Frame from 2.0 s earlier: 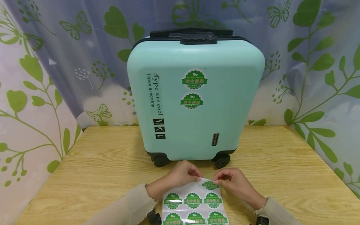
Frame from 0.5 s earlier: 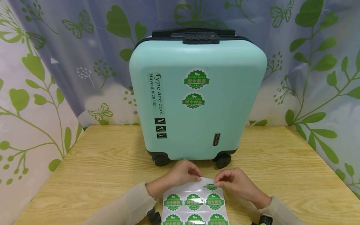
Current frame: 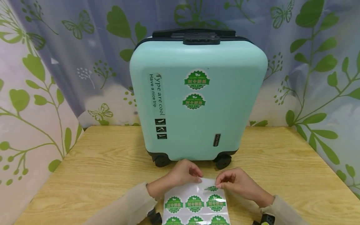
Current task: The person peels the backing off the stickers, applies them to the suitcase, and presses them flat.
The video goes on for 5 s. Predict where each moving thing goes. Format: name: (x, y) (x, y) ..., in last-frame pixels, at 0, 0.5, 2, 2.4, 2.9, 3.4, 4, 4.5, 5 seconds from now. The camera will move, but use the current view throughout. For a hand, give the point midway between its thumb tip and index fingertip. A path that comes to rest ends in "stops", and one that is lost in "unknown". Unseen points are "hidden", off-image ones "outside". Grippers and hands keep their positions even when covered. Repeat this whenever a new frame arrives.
round green sticker: (212, 187) (212, 183) (204, 148) (202, 143) (200, 138) (200, 134) (199, 130) (195, 126) (195, 125)
left hand: (200, 176) (202, 176) (196, 151) (193, 141) (192, 138) (191, 135) (190, 133) (185, 129) (185, 127)
right hand: (214, 181) (214, 177) (208, 144) (206, 139) (205, 134) (205, 128) (206, 126) (209, 125) (205, 126)

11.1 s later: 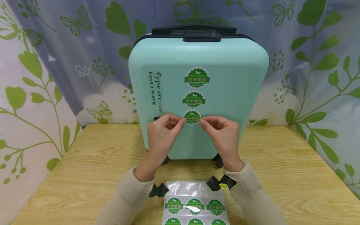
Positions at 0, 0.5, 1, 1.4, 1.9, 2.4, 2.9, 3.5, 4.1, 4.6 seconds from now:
left hand: (184, 120) (184, 121) (184, 119) (186, 117) (192, 114) (196, 114) (196, 114) (199, 115) (201, 117) (202, 121)
right hand: (199, 120) (200, 120) (200, 120) (200, 119) (201, 119) (201, 119) (201, 120) (202, 120) (206, 124) (212, 130)

